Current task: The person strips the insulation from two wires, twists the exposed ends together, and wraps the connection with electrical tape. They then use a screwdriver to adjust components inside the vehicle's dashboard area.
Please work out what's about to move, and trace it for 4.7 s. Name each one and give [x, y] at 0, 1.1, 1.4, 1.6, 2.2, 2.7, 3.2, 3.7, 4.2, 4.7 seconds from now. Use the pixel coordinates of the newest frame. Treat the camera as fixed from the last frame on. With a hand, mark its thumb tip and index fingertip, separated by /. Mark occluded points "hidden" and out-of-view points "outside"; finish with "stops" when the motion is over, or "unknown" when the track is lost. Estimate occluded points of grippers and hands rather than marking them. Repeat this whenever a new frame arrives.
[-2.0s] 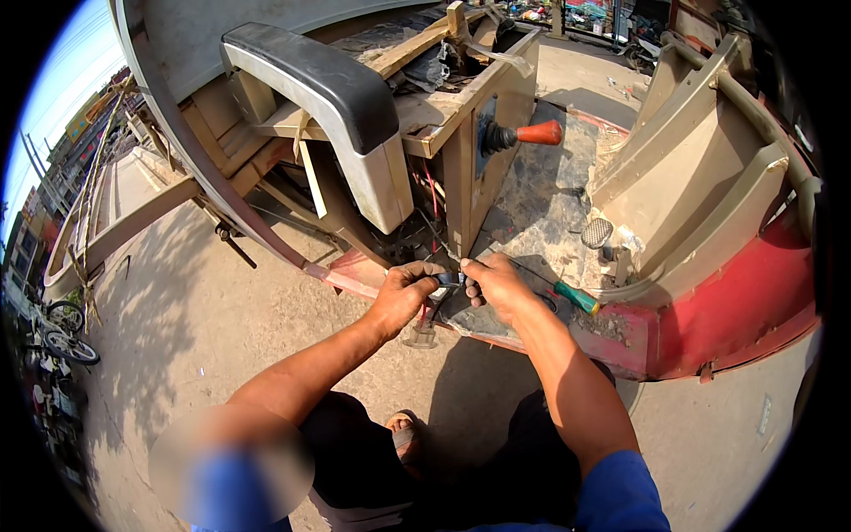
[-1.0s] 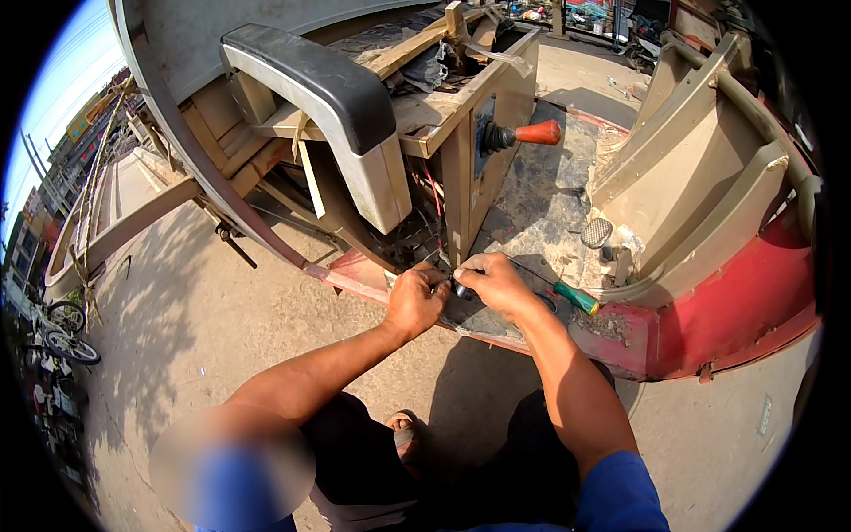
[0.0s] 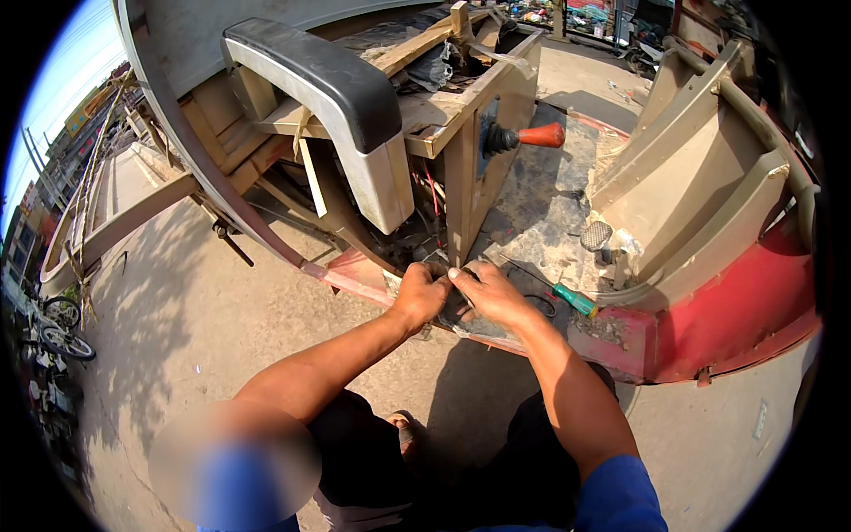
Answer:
green-handled screwdriver: [558, 290] [558, 290] [558, 290] [558, 290] [558, 290] [558, 290] [558, 290] [558, 290] [554, 287] [556, 271]
roll of black electrical tape: [464, 295] [470, 292] [473, 283] [475, 277] [465, 285] [467, 286] [469, 285] [478, 293] [486, 301] [486, 301]
red and black wire harness with connector: [444, 285] [449, 282] [448, 283] [443, 288] [438, 288] [440, 287] [440, 280] [430, 292] [437, 267] [448, 278]
left hand: [453, 278]/[455, 281] [459, 270]/[462, 275] [458, 268]/[460, 278] [458, 267]/[460, 279] [448, 279]/[455, 284] [444, 270]/[452, 282] [452, 270]/[451, 281] [442, 267]/[443, 275] [448, 276]/[441, 269] [448, 257]/[443, 244]
right hand: [457, 277]/[460, 286] [461, 274]/[461, 284] [475, 264]/[478, 273] [469, 254]/[466, 266] [447, 262]/[447, 270] [447, 263]/[447, 273] [453, 259]/[453, 270] [469, 292]/[477, 282] [557, 292]/[559, 283] [567, 280]/[570, 271]

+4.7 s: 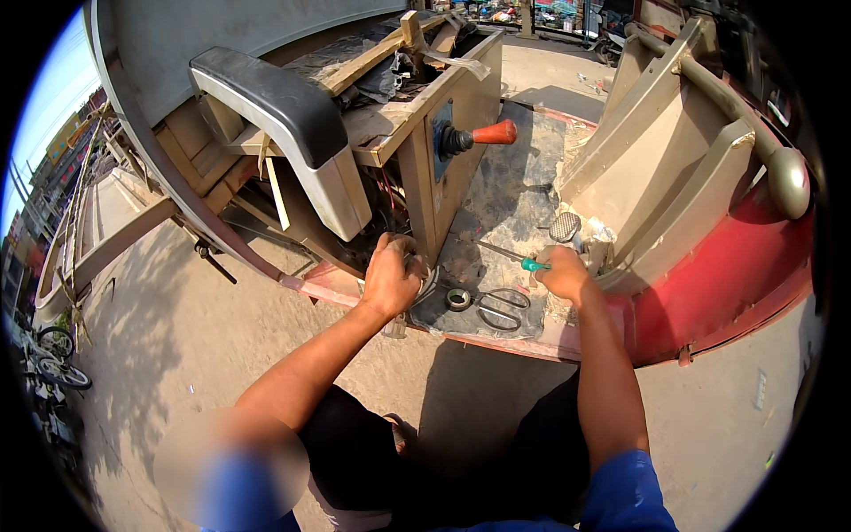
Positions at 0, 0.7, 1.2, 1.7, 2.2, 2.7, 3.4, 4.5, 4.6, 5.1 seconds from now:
green-handled screwdriver: [528, 265] [537, 212] [531, 209] [526, 208] stops
red and black wire harness with connector: [420, 279] [407, 270] stops
left hand: [418, 259]/[413, 247] [396, 184]/[402, 190] [418, 177]/[431, 180] [420, 184]/[431, 190] [423, 185]/[432, 191] [424, 185]/[430, 190] [423, 189]/[431, 192] [426, 196]/[430, 183] [428, 193]/[431, 181] [423, 189]/[426, 179]
right hand: [541, 273]/[544, 264] [570, 204]/[568, 213] [565, 204]/[563, 216] [560, 205]/[558, 213] [552, 207]/[557, 215] [554, 211]/[559, 215] [575, 203]/[574, 214] [556, 206]/[556, 213] [554, 210]/[558, 218] [551, 211]/[554, 214]

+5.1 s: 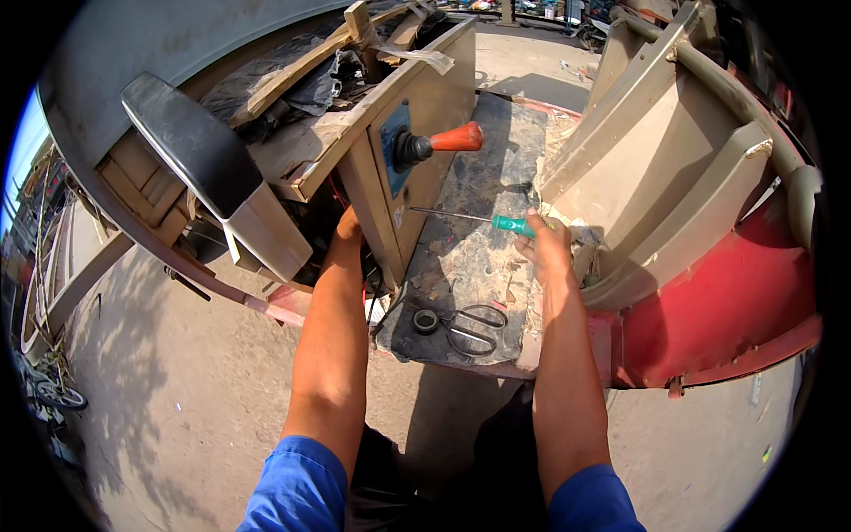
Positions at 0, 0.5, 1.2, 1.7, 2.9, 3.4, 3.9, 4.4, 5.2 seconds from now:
left hand: [383, 200]/[388, 186] [379, 200]/[386, 186] [366, 210]/[381, 189] [384, 208]/[389, 188] [391, 196]/[397, 190] [387, 205]/[395, 189] [388, 200]/[395, 188] [377, 217]/[391, 193] [370, 222]/[392, 189]

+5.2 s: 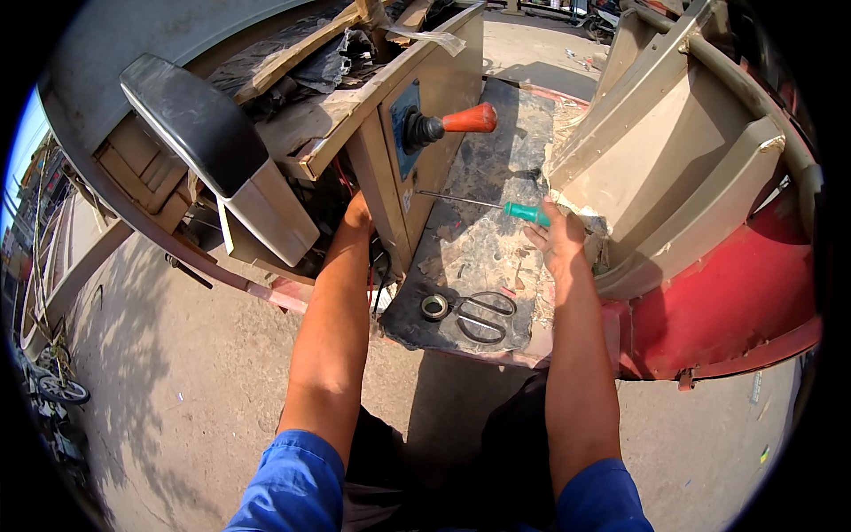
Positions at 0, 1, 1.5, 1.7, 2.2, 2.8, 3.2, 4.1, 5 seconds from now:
left hand: [378, 205]/[400, 173] [389, 202]/[398, 179] [397, 189]/[402, 173] [393, 188]/[399, 175] [394, 198]/[401, 175] [399, 188]/[403, 174] [397, 188]/[403, 174] [398, 184]/[403, 176] [399, 191]/[404, 176]

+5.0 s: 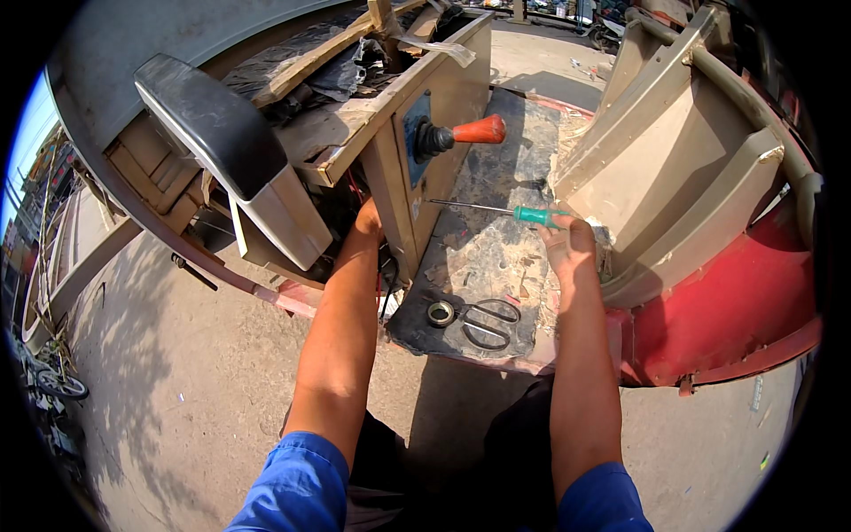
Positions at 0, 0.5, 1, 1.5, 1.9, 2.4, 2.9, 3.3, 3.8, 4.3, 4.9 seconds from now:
green-handled screwdriver: [517, 213] [514, 217] [516, 213] [513, 217] [515, 213] [514, 217] [517, 216] [517, 213] [515, 216] [524, 215] [528, 229]
right hand: [558, 208]/[556, 202] [548, 216]/[554, 212] [559, 204]/[553, 202] [552, 214]/[554, 207] [555, 212]/[556, 206] [548, 215]/[551, 211] [554, 213]/[554, 206] [559, 211]/[558, 204] [554, 213]/[550, 209] [564, 219]/[566, 202] [567, 219]/[568, 215]

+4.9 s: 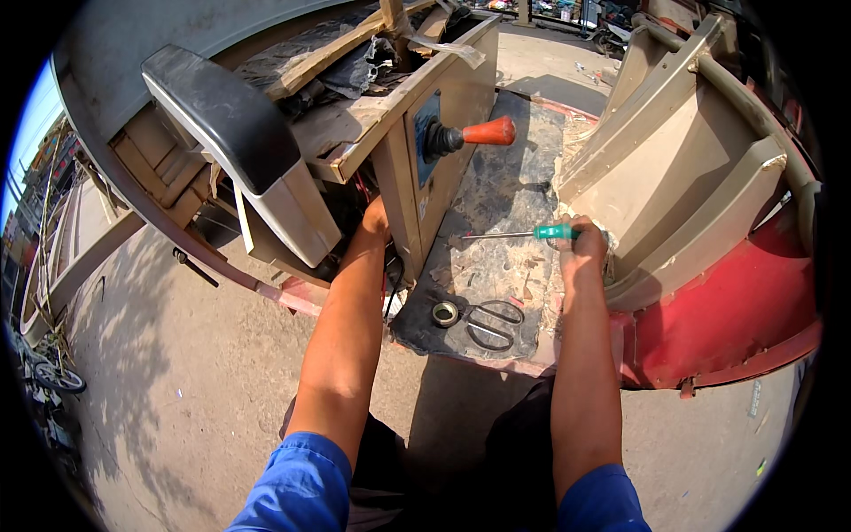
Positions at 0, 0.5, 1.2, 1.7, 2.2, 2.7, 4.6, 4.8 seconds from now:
green-handled screwdriver: [537, 231] [536, 199] [530, 194] [541, 231] [495, 267] [495, 267] [514, 216] [534, 176]
left hand: [411, 188]/[420, 183] [403, 182]/[412, 177] [406, 182]/[407, 174] [398, 180]/[401, 172] [410, 188]/[414, 182] [402, 189]/[406, 184] [419, 186]/[420, 179] [419, 191]/[419, 182]
right hand: [573, 223]/[574, 219] [576, 201]/[574, 196] [569, 196]/[566, 190] [569, 213]/[571, 212] [544, 216]/[554, 235] [555, 210]/[562, 217] [545, 224]/[560, 221] [573, 180]/[586, 185]

